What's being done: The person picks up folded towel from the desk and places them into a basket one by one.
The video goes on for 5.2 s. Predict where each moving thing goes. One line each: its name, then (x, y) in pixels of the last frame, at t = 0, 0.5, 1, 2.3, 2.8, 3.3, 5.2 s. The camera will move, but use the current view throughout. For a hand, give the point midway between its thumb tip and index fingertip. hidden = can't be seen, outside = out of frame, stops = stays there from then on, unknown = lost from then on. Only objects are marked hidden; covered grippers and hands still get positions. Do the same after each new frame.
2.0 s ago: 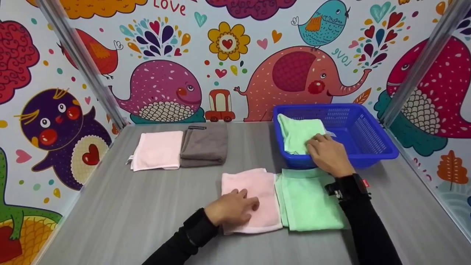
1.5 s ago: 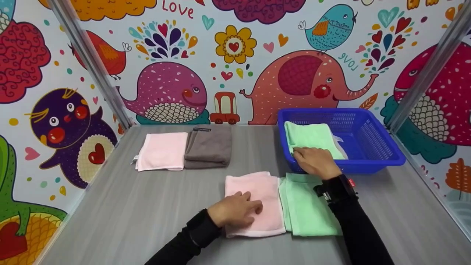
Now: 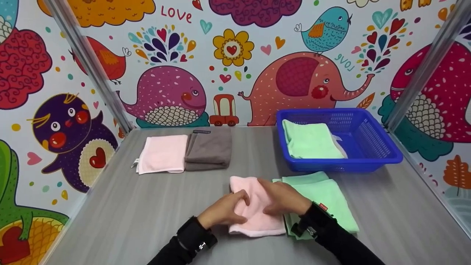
pink folded towel: (255, 206) (254, 201) (250, 180) (314, 132) (312, 136) (311, 137) (255, 139)
left hand: (246, 216) (243, 210) (241, 188) (296, 138) (302, 148) (304, 151) (209, 163)
right hand: (262, 198) (257, 201) (261, 185) (328, 134) (326, 139) (313, 144) unknown

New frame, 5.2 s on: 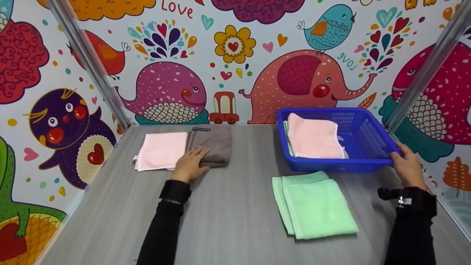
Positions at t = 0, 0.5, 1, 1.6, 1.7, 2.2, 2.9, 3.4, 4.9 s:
blue plastic basket: hidden (318, 138) (290, 137) (279, 139) stops
green folded towel: (315, 206) (315, 206) (315, 206) (315, 206) (315, 206) (315, 206) (298, 205) (272, 204) (304, 134)
left hand: (208, 161) (207, 162) (208, 163) (207, 164) (207, 163) (207, 163) (205, 173) (255, 206) (285, 139)

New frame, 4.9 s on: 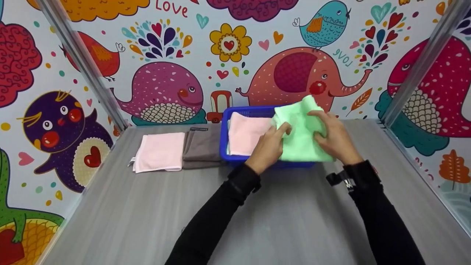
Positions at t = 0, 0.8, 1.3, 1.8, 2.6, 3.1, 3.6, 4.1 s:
green folded towel: (302, 131) (294, 134) (294, 138) (293, 136) (299, 139) stops
gray folded towel: (202, 147) (202, 147) (202, 147) (202, 147) (202, 147) (202, 147) (205, 150) (210, 187)
left hand: (284, 137) (289, 150) (291, 149) (289, 151) (288, 133) (208, 132) (202, 150) (201, 183)
right hand: (312, 128) (304, 144) (299, 144) (298, 155) (309, 137) (322, 136) stops

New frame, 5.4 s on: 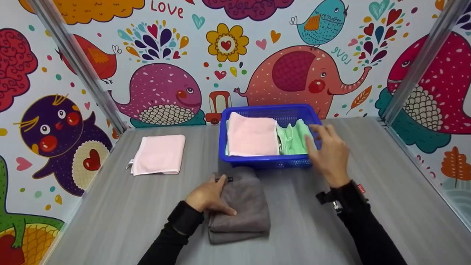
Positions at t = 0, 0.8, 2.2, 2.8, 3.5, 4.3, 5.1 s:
gray folded towel: (239, 205) (262, 209) (287, 133) (293, 128) (291, 134) stops
left hand: (230, 196) (254, 202) (284, 150) (290, 139) (290, 147) (291, 137) unknown
right hand: (305, 138) (267, 198) (308, 131) (307, 130) (302, 139) (308, 138) (307, 138)

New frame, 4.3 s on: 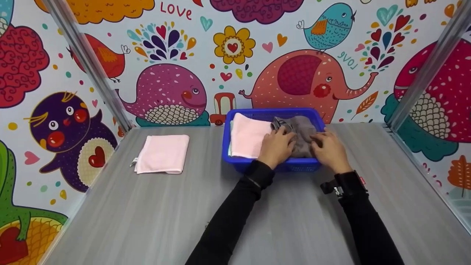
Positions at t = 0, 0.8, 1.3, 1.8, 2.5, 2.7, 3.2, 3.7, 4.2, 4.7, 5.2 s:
pink folded towel: (163, 154) (171, 154) (177, 154) (198, 158) (198, 186) (198, 204) (205, 215) (259, 223) (268, 222) stops
right hand: (312, 142) (311, 142) (310, 142) (310, 143) (310, 143) (310, 142) (310, 142) (311, 142) (309, 150) (274, 209) (270, 216)

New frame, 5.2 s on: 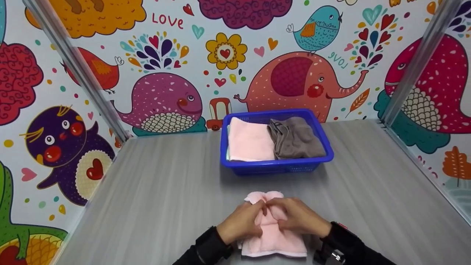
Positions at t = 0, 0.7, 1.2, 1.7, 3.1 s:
pink folded towel: (271, 225) (283, 192) (295, 163) (298, 135) (289, 140)
left hand: (262, 227) (272, 198) (282, 168) (288, 143) (289, 154)
right hand: (272, 218) (286, 185) (297, 153) (308, 131) (306, 143)

